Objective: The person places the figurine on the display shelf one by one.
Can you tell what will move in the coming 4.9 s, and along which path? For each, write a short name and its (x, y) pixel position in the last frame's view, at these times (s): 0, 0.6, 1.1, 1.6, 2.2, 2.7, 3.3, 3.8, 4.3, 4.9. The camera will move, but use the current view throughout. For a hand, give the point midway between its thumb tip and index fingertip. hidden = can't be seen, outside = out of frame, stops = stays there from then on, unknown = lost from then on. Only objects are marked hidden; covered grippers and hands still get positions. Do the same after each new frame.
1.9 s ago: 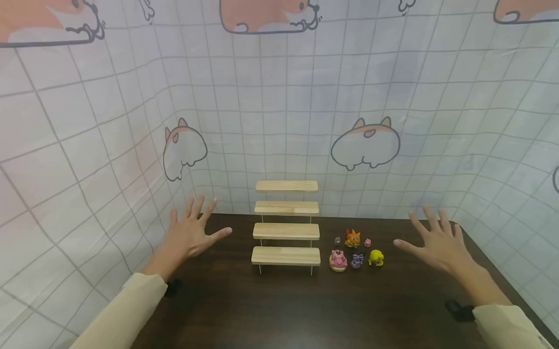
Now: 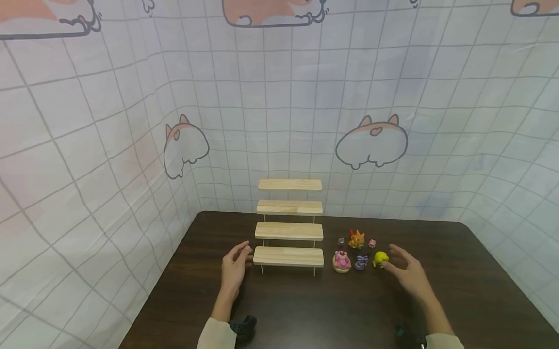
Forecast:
yellow figurine: (381, 259) (380, 258) (379, 258) (376, 257) (377, 255) (380, 251) (381, 243) (373, 239) (359, 237) (331, 240)
right hand: (381, 250) (376, 253) (376, 253) (374, 254) (372, 251) (376, 245) (377, 237) (370, 233) (356, 232) (328, 236)

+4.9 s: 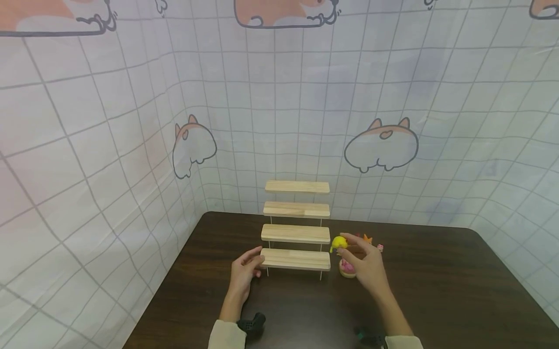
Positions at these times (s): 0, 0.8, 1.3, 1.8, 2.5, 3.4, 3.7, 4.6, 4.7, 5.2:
yellow figurine: (339, 243) (302, 237) (290, 229) (283, 225) (275, 224) stops
right hand: (336, 239) (300, 231) (288, 223) (281, 219) (274, 218) (273, 219) (272, 218) (299, 233) (306, 237) (336, 238)

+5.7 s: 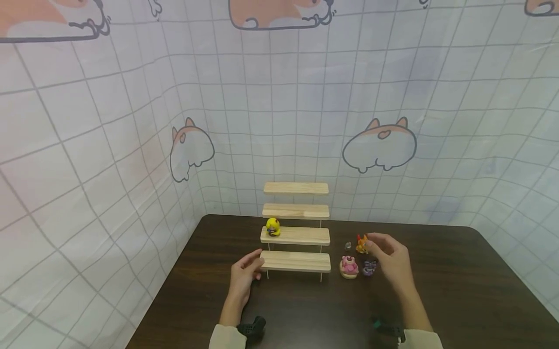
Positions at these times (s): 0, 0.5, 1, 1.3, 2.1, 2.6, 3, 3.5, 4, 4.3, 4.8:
purple figurine with dark ears: (369, 268) (369, 268) (369, 268) (369, 268) (370, 266) (370, 265) (370, 263) (369, 257) (365, 254) (361, 252) (348, 251)
right hand: (363, 236) (373, 241) (371, 249) (367, 254) (364, 257) (364, 256) (365, 253) (365, 248) (361, 246) (357, 245) (344, 243)

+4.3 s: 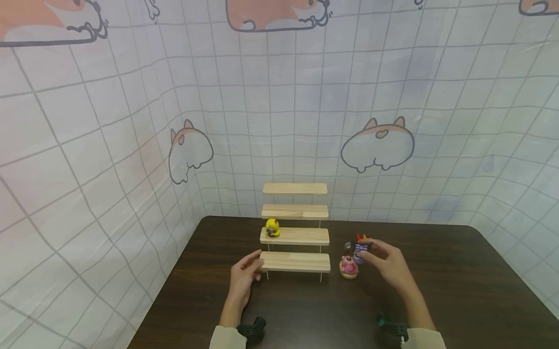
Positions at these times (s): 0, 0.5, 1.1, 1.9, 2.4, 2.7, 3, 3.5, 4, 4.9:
purple figurine with dark ears: (360, 251) (348, 250) (327, 249) (307, 240) (300, 232) (298, 230) stops
right hand: (356, 244) (344, 243) (325, 243) (305, 234) (297, 226) (296, 224) (294, 223) (293, 222) (294, 222) (320, 235)

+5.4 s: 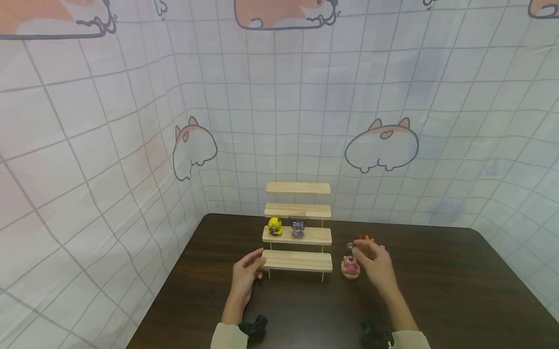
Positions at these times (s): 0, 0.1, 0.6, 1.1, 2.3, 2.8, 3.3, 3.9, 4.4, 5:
pink bear figurine: (350, 267) (350, 267) (350, 267) (350, 266) (351, 267) (351, 264) (352, 258) (351, 254) (348, 252) (336, 247)
right hand: (349, 243) (352, 243) (353, 252) (348, 256) (347, 262) (348, 259) (349, 254) (348, 249) (345, 247) (333, 243)

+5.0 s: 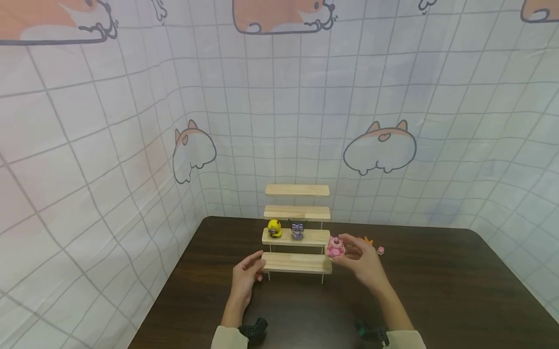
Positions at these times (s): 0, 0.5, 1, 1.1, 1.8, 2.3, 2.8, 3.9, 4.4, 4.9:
pink bear figurine: (335, 248) (327, 236) (321, 233) stops
right hand: (333, 244) (325, 232) (319, 229) (318, 229) (318, 229) (318, 229) (319, 232) (320, 232) (342, 234) (377, 238)

